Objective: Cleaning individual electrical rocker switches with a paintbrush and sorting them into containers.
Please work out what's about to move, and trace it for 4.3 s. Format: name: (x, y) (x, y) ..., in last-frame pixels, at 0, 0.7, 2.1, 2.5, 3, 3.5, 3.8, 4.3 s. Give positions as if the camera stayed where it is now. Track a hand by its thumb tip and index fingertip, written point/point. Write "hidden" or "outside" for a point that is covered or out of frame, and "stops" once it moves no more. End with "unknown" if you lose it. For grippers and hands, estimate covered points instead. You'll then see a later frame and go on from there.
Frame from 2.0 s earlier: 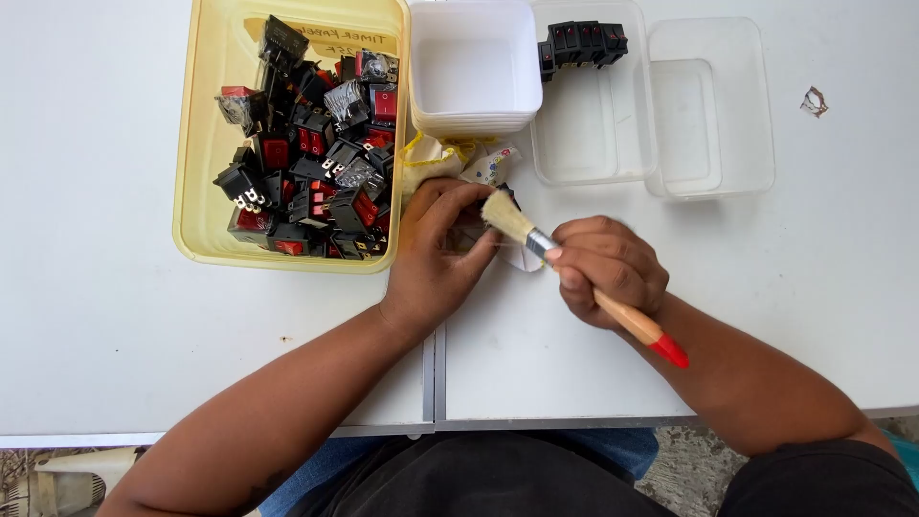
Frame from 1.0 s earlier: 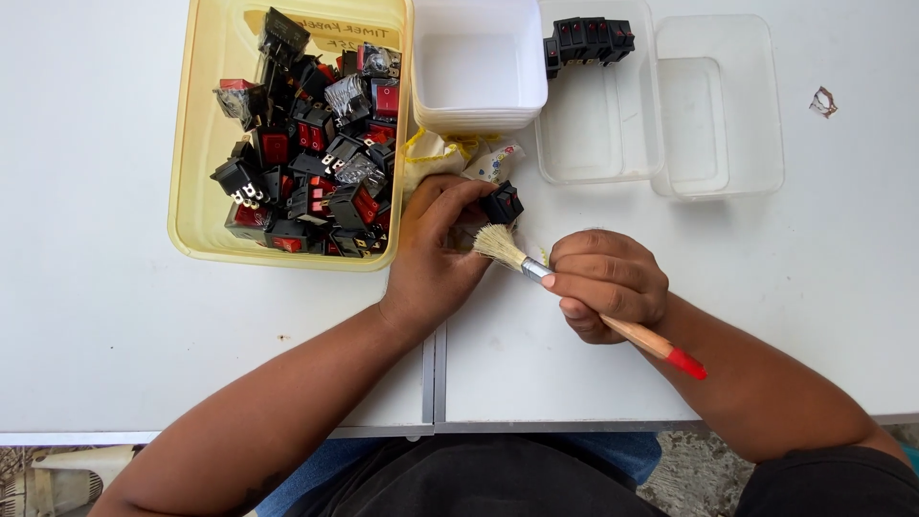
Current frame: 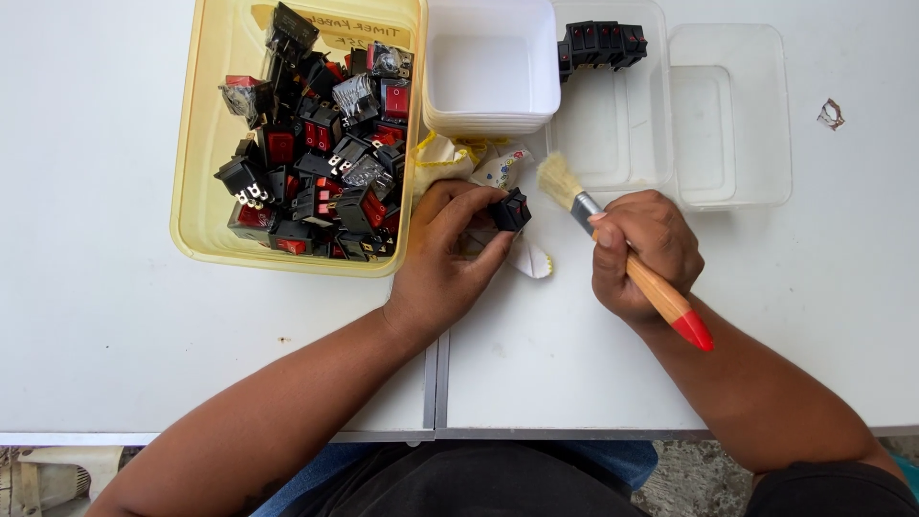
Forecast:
wooden paintbrush with red tip: (625, 250) (652, 231) (609, 315) (616, 294) (616, 295) (616, 300) (637, 267) (645, 259)
right hand: (613, 231)/(604, 227) (654, 202)/(630, 212) (597, 327)/(565, 302) (592, 287)/(573, 273) (585, 286)/(568, 267) (587, 286)/(571, 272) (635, 240)/(619, 233) (644, 229)/(625, 225)

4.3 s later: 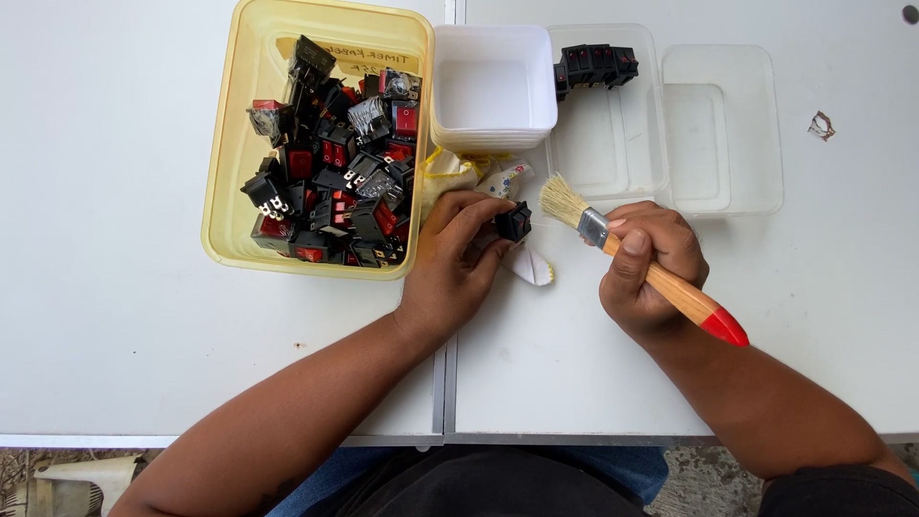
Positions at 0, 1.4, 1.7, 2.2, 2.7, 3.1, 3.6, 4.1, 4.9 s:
wooden paintbrush with red tip: (643, 264) (653, 252) (622, 306) (632, 292) (632, 283) (636, 312) (636, 302) (640, 329) (635, 287)
right hand: (641, 236)/(624, 233) (643, 219)/(625, 220) (597, 290)/(585, 281) (618, 274)/(600, 259) (619, 257)/(599, 249) (619, 292)/(602, 282) (616, 279)/(598, 272) (609, 304)/(587, 298) (624, 255)/(604, 250)

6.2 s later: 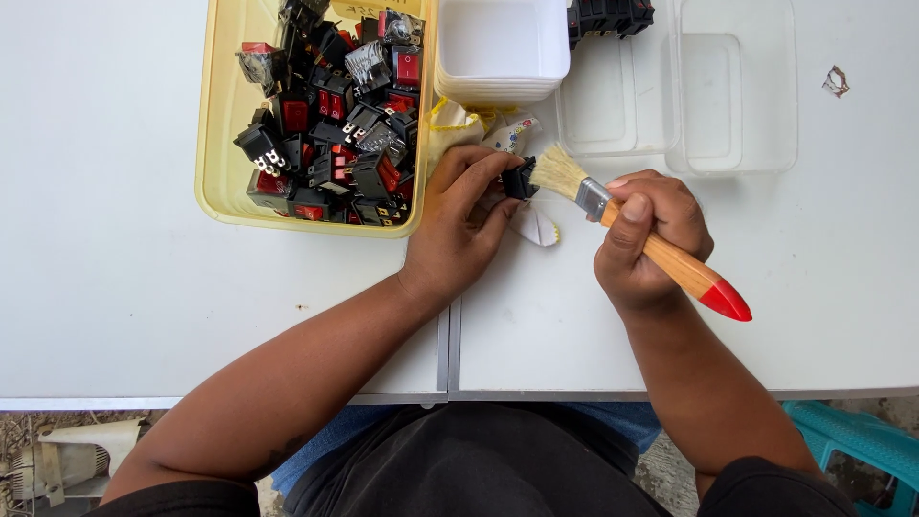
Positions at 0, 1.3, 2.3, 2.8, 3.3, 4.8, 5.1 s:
wooden paintbrush with red tip: (640, 236) (591, 281) (603, 279) (627, 283) (650, 232) (670, 250) (639, 267)
black rocker switch with red button: (520, 178) (523, 184) (532, 192) (527, 194) (516, 155) (511, 159) (515, 175)
left hand: (514, 196)/(517, 157) (512, 200)/(521, 159) (529, 214)/(527, 170) (534, 216)/(524, 172) (509, 172)/(521, 158) (501, 161)/(510, 132) (504, 173)/(504, 159)
right hand: (641, 201)/(626, 194) (568, 254)/(554, 251) (580, 256)/(569, 238) (605, 275)/(583, 246) (653, 211)/(611, 212) (681, 224)/(646, 222) (621, 227)/(599, 237)

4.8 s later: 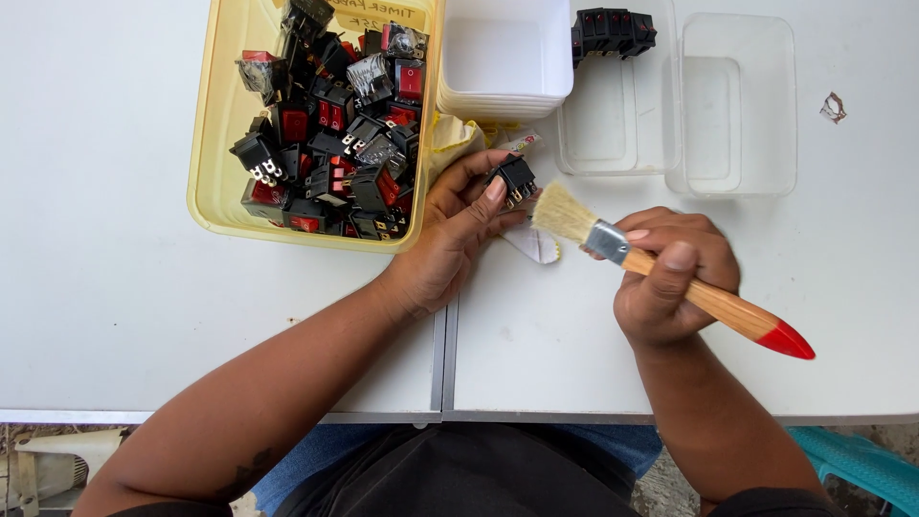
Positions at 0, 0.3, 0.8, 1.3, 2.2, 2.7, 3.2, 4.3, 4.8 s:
wooden paintbrush with red tip: (671, 277) (640, 292) (666, 277) (662, 253) (687, 241) (632, 260) (652, 259) (623, 270) (600, 274)
left hand: (502, 182)/(512, 153) (504, 194)/(505, 179) (501, 190)/(498, 179) (509, 193)/(503, 181) (514, 190)/(508, 176) (505, 195)/(494, 186) (502, 189)/(496, 202) (498, 182)/(500, 201) (496, 183)/(513, 204)
right hand: (682, 251)/(647, 248) (622, 252)/(599, 261) (682, 245)/(646, 246) (662, 218)/(628, 231) (705, 211)/(673, 211) (612, 223)/(594, 234) (638, 228)/(621, 231) (577, 252)/(595, 221) (553, 262)/(552, 233)

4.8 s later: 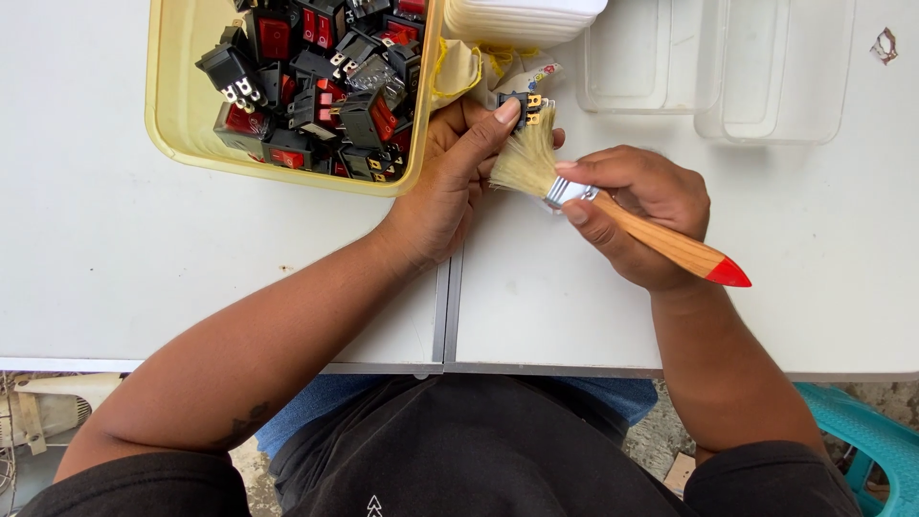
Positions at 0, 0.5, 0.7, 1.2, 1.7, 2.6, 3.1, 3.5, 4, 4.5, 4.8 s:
wooden paintbrush with red tip: (620, 220) (671, 192) (623, 210) (617, 231) (637, 193) (642, 232) (672, 193) (650, 192) (661, 200) (658, 222) (584, 281)
left hand: (510, 110)/(527, 137) (510, 105)/(506, 137) (506, 108)/(510, 139) (513, 107)/(497, 133) (515, 108)/(507, 134) (512, 111)/(506, 119) (515, 114)/(513, 140) stops
right hand: (570, 205)/(570, 172) (668, 158)/(649, 139) (589, 183)/(578, 160) (584, 213)/(576, 188) (608, 159)/(612, 132) (613, 207)/(598, 179) (659, 160)/(651, 140) (633, 165)/(629, 142) (634, 160)/(625, 147) (649, 183)/(638, 165) (527, 259)/(507, 243)

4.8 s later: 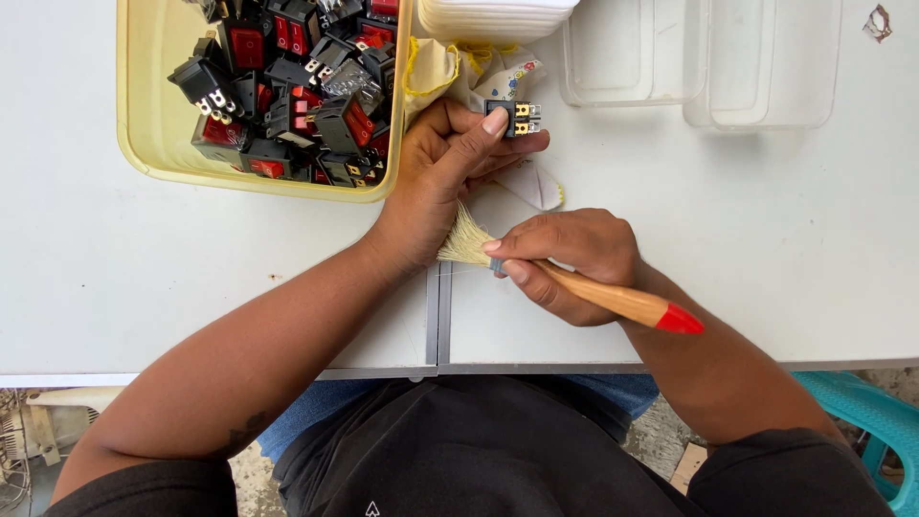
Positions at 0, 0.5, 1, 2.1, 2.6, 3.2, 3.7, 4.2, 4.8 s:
wooden paintbrush with red tip: (570, 283) (587, 261) (579, 262) (685, 183) (643, 200) (629, 238) (628, 233) (580, 269) (636, 221)
black rocker switch with red button: (511, 118) (509, 119) (508, 116) (515, 126) (518, 128) (520, 140) (519, 138) (524, 145) (530, 139)
left hand: (498, 116)/(494, 139) (495, 115)/(492, 139) (495, 116)/(499, 136) (503, 125)/(497, 140) (503, 124)/(492, 140) (507, 134)/(496, 145) (506, 133)/(495, 133) (514, 138)/(505, 134) (514, 138)/(534, 104)
right hand: (512, 263)/(492, 247) (529, 238)/(514, 226) (522, 233)/(508, 219) (683, 131)/(671, 120) (620, 157)/(612, 147) (584, 187)/(576, 178) (584, 186)/(573, 178) (510, 257)/(506, 259) (579, 189)/(569, 177)

